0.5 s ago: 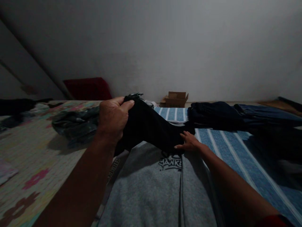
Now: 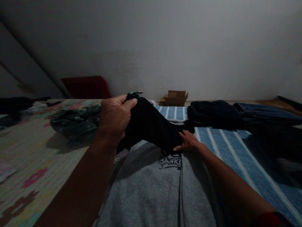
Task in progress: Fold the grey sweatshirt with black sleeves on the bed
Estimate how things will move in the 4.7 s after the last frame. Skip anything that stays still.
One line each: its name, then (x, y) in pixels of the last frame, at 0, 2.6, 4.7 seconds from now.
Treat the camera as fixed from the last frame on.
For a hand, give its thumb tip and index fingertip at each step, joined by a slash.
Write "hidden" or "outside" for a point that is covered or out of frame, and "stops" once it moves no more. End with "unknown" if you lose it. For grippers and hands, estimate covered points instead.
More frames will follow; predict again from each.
grey sweatshirt with black sleeves: (158, 166) (157, 173) (157, 166)
right hand: (174, 151)/(179, 134) (182, 126)/(184, 130) (180, 125)/(181, 125)

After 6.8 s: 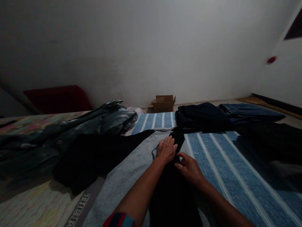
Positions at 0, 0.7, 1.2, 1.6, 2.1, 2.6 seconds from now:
grey sweatshirt with black sleeves: (144, 170) (148, 196) (149, 218) (148, 225) outside outside
left hand: (176, 145)/(175, 140) (180, 146)/(177, 140) (186, 170)/(178, 156) (186, 169)/(179, 156) unknown
right hand: (176, 164)/(174, 157) (186, 189)/(185, 170) outside/(192, 193) outside/(201, 219) outside outside

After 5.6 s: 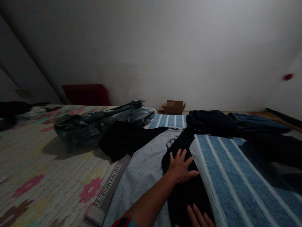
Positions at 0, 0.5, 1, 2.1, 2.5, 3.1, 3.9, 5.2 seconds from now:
grey sweatshirt with black sleeves: (158, 172) (158, 172) (158, 176) (158, 175) (158, 169) (156, 164) (156, 165) (158, 178)
left hand: (200, 174)/(194, 158) (200, 173)/(194, 158) (200, 171)/(194, 155) (179, 176)/(175, 160) (188, 165)/(191, 162) (199, 178)/(198, 164) (199, 178)/(196, 162) (199, 176)/(195, 165)

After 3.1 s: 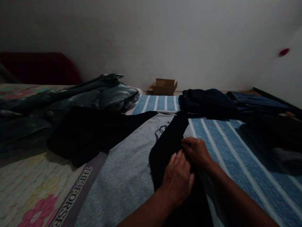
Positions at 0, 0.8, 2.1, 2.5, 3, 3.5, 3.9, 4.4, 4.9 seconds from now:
grey sweatshirt with black sleeves: (141, 163) (140, 164) (143, 179) (144, 176) (144, 170) (144, 171) (144, 172) (144, 170) (143, 170)
left hand: (194, 174)/(192, 157) (194, 173)/(190, 155) (193, 171)/(188, 158) (181, 150)/(182, 143) (179, 149)/(179, 140) (178, 153)/(176, 142) (177, 152)/(175, 141) (179, 152)/(176, 141) (185, 156)/(181, 143)

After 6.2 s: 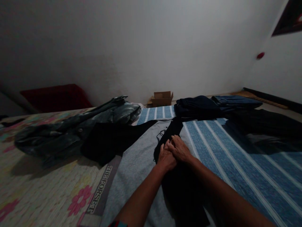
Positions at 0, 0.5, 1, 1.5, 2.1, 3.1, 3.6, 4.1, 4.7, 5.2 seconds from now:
grey sweatshirt with black sleeves: (152, 166) (155, 174) (157, 179) (159, 181) (157, 183) (155, 174) (154, 170) (150, 166) (153, 161) (154, 159)
left hand: (179, 155)/(179, 142) (175, 154)/(169, 143) (178, 155)/(170, 143) (180, 165)/(174, 152) (181, 169)/(174, 155) (178, 166)/(169, 153) (175, 167)/(167, 153) (159, 170)/(154, 157) (127, 193)/(126, 181) unknown
right hand: (168, 144)/(170, 137) (169, 148)/(170, 140) (174, 165)/(178, 150) (179, 181)/(182, 162) (173, 198)/(180, 171) (175, 199)/(179, 175) (177, 200)/(179, 178) (165, 159)/(165, 151) (148, 134)/(148, 133) (145, 135)/(146, 131)

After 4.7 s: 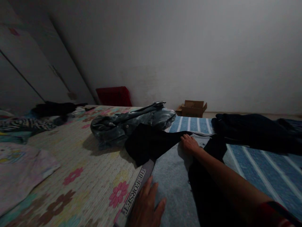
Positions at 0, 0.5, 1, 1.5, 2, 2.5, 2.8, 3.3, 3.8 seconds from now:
grey sweatshirt with black sleeves: (186, 175) (185, 173) (188, 174) (188, 177) (190, 185) (190, 188) (189, 188) (189, 192) (208, 191)
right hand: (182, 142)/(181, 141) (178, 143)/(179, 137) (173, 141)/(173, 140) (140, 144)/(146, 143) (144, 146)/(147, 145) (145, 148)/(147, 147) (144, 145)/(147, 145) (162, 135)/(165, 135) (269, 140)/(265, 137)

